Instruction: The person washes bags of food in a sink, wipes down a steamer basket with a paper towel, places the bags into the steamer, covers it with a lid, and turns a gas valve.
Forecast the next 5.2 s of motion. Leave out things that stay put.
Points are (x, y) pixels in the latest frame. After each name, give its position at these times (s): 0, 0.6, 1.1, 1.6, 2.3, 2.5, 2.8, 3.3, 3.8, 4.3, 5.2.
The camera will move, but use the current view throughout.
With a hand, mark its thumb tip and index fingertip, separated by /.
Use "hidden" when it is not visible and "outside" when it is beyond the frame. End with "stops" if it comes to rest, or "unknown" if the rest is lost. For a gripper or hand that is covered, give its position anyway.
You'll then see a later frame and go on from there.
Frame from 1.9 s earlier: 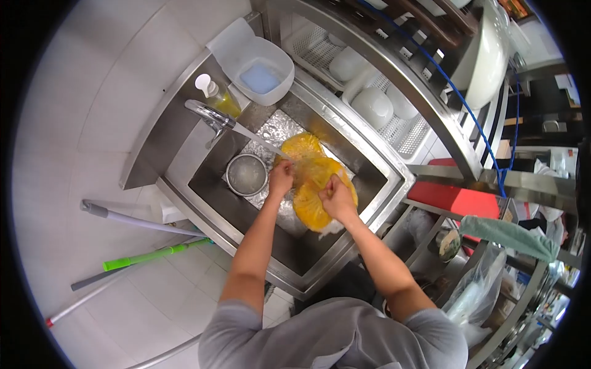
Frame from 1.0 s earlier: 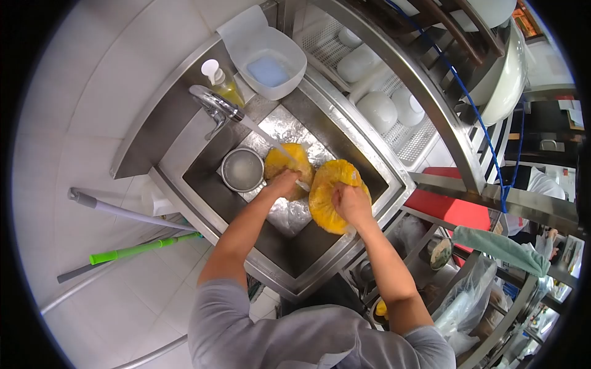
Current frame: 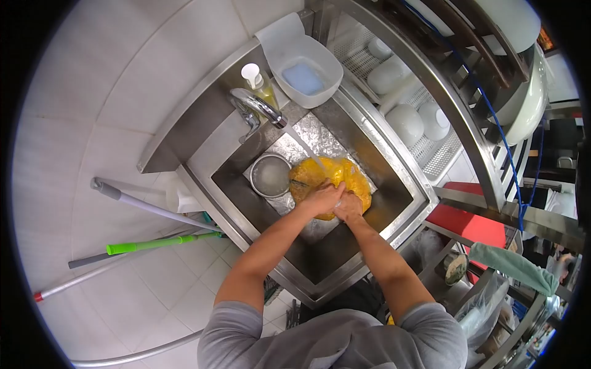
plastic bag of yellow food: (351, 183) (352, 175) (401, 221) (417, 357) outside outside outside outside outside outside outside
plastic bag of yellow food: (314, 184) (323, 187) (350, 219) (397, 359) outside outside outside outside outside outside outside
chrome faucet handle: (249, 131) (249, 131) (254, 119) hidden hidden hidden hidden hidden hidden hidden hidden
left hand: (335, 200)/(337, 189) (260, 149)/(260, 145) (275, 152)/(258, 136) (332, 250)/(332, 239) (353, 368)/(359, 365) outside outside outside outside outside outside
right hand: (330, 203)/(341, 195) (340, 192)/(342, 187) (377, 239)/(376, 233) (396, 362)/(398, 355) outside outside outside outside outside outside outside

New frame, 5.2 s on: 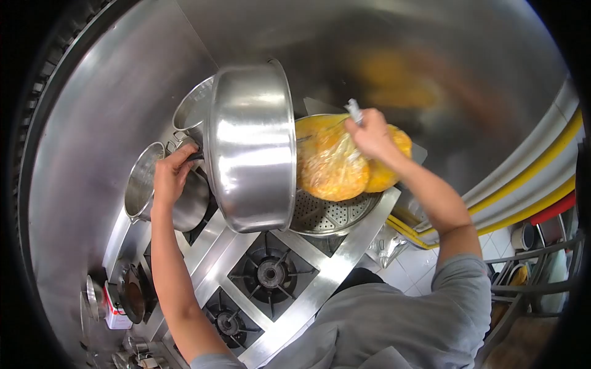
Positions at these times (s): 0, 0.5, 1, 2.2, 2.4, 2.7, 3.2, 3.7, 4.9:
plastic bag of yellow food: (384, 164) (353, 163) (352, 164) (351, 160) (352, 159) (351, 157) (354, 171) (337, 224) (284, 259)
plastic bag of yellow food: (331, 159) (326, 175) (315, 173) (313, 177) (313, 177) (315, 176) (310, 167) (261, 206) (255, 266)
domed steel steamer lid: (248, 148) (262, 151) (221, 154) (225, 162) (215, 163) (208, 169) (211, 226) (219, 317) (212, 325)
left hand: (189, 163)/(192, 149) (198, 163)/(201, 150) (184, 173)/(182, 166) (183, 184)/(181, 172) (182, 191)/(182, 181) (177, 198)/(175, 192) (158, 247)/(153, 240) (194, 322)/(188, 317) (238, 313)/(226, 302)
right hand: (347, 120)/(355, 131) (320, 141)/(321, 141) (328, 166)/(333, 156) (322, 165)/(334, 149) (325, 165)/(333, 149) (326, 163)/(326, 156) (317, 137)/(324, 140) (232, 167)/(252, 175) (247, 277)/(244, 272)

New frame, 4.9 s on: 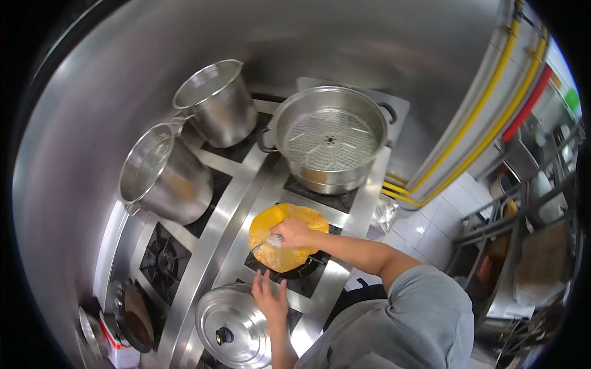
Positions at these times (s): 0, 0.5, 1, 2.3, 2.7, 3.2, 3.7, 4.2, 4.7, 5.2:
white paper towel: hidden hidden hidden hidden (446, 290) (351, 136) (300, 119) (374, 142) (327, 128) (285, 145)

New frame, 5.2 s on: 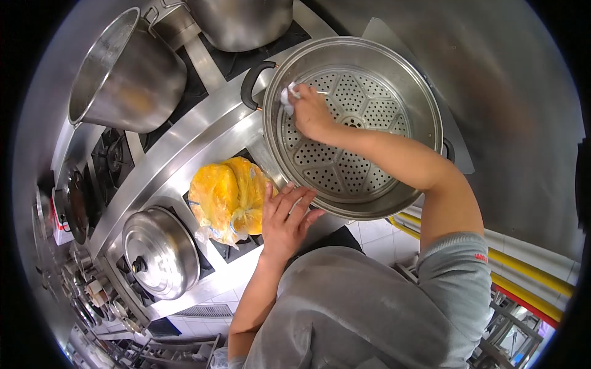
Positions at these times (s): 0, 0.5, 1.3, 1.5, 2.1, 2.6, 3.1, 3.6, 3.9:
white paper towel: (289, 98) (325, 192) (326, 194) (327, 96) (298, 171) (281, 134) (357, 198) (297, 173) (335, 195)
right hand: (299, 110)/(289, 95) (331, 188)/(329, 187) (334, 188)/(336, 188) (334, 101)/(329, 100) (307, 181)/(304, 178) (288, 141)/(288, 137) (368, 199)/(365, 197) (303, 175)/(298, 171) (348, 201)/(344, 198)

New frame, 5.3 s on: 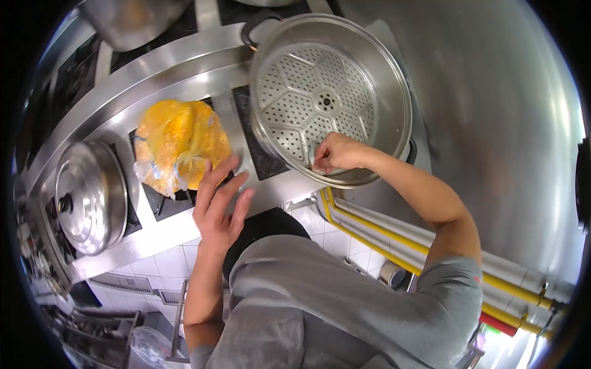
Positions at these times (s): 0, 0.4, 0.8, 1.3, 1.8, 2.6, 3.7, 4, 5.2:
white paper towel: (319, 168) (283, 115) hidden hidden hidden hidden hidden hidden hidden
white paper towel: hidden hidden hidden hidden hidden outside outside outside (158, 367)
left hand: (249, 189)/(244, 175) (154, 298)/(143, 293) outside outside outside outside outside outside outside
right hand: (320, 168)/(322, 166) (291, 117)/(285, 108) unknown

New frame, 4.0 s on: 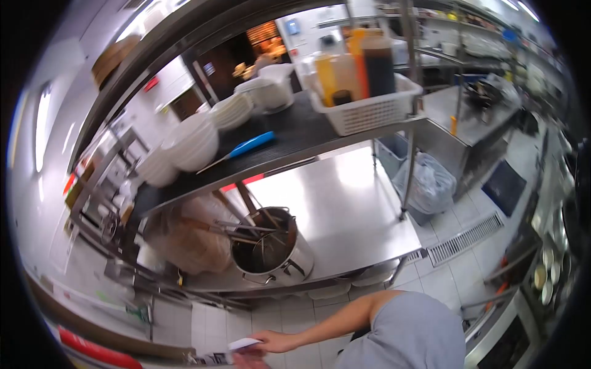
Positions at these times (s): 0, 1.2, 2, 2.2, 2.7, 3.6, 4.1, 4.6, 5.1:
white paper towel: (244, 345) (434, 249) (418, 236) (418, 232) (402, 253) (404, 289) (401, 302) outside hidden
left hand: (241, 354)/(243, 345) (439, 237)/(433, 234) (419, 229)/(408, 221) (416, 226)/(406, 224) (403, 243)/(402, 247) (400, 285)/(391, 281) (395, 301)/(379, 293) outside unknown
right hand: (248, 348)/(241, 349) (438, 237)/(433, 239) (430, 232)/(427, 221) (426, 229)/(423, 219) (408, 244)/(402, 241) (405, 282)/(401, 283) (401, 295)/(396, 298) outside unknown

